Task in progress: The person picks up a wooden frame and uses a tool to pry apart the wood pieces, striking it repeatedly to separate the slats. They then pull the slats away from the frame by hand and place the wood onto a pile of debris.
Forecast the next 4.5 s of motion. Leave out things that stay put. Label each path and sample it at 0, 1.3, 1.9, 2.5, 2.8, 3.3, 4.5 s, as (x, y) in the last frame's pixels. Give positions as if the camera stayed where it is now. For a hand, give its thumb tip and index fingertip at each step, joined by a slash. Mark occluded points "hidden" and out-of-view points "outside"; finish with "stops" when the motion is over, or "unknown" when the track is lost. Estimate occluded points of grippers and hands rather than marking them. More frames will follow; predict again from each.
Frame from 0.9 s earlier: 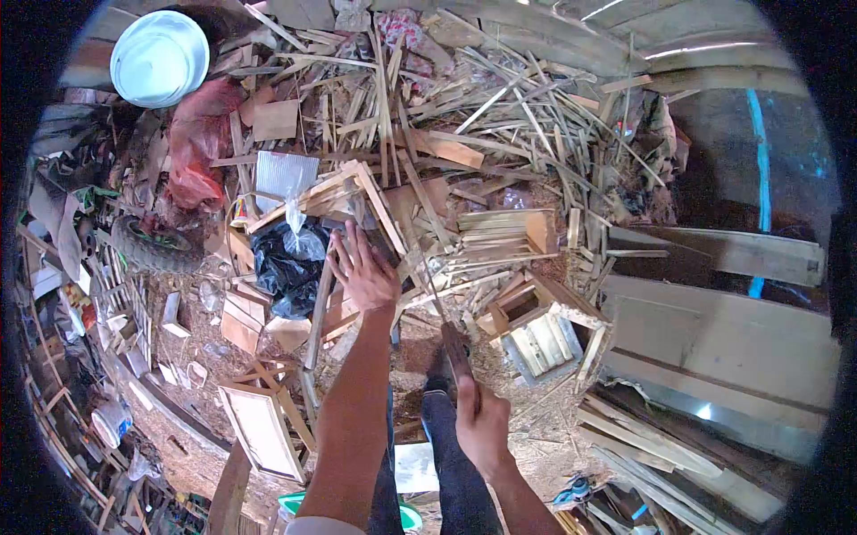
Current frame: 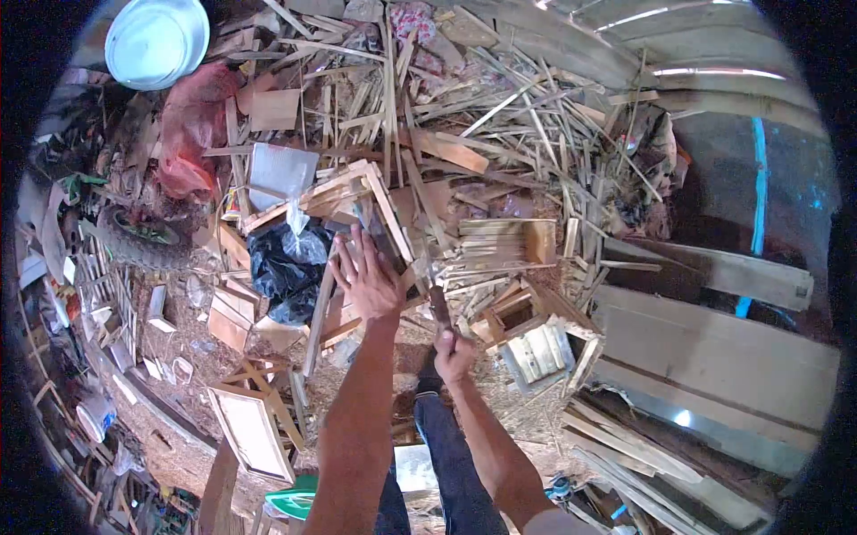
hand saw with wooden handle: (435, 284) (436, 292) (465, 357) (435, 270) (438, 274) (425, 243) (456, 293)
right hand: (441, 328)/(436, 335) (445, 328)/(442, 343) (486, 412)/(484, 426) (447, 308)/(442, 324) (456, 319)/(448, 341) (429, 260)/(429, 280) (474, 333)/(468, 359)

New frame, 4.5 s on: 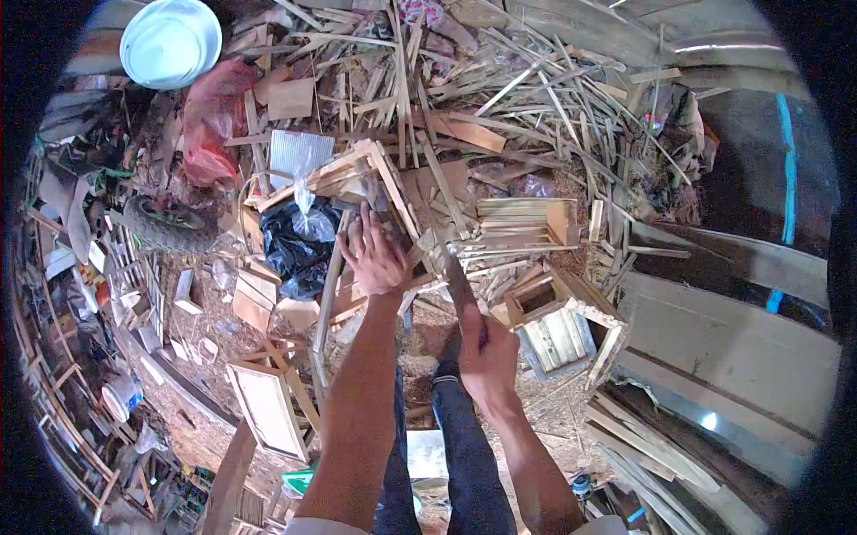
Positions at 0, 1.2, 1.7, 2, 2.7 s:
hand saw with wooden handle: (451, 265) (451, 308) (446, 280) (480, 277) (453, 288)
left hand: (391, 235)/(372, 208) (388, 234)/(371, 208) (392, 236)/(372, 209) (394, 237)/(374, 214) (429, 304)/(432, 289)
right hand: (468, 307)/(465, 336) (467, 355)/(457, 385) (464, 321)/(464, 355) (488, 316)/(482, 341) (473, 308)/(477, 292)

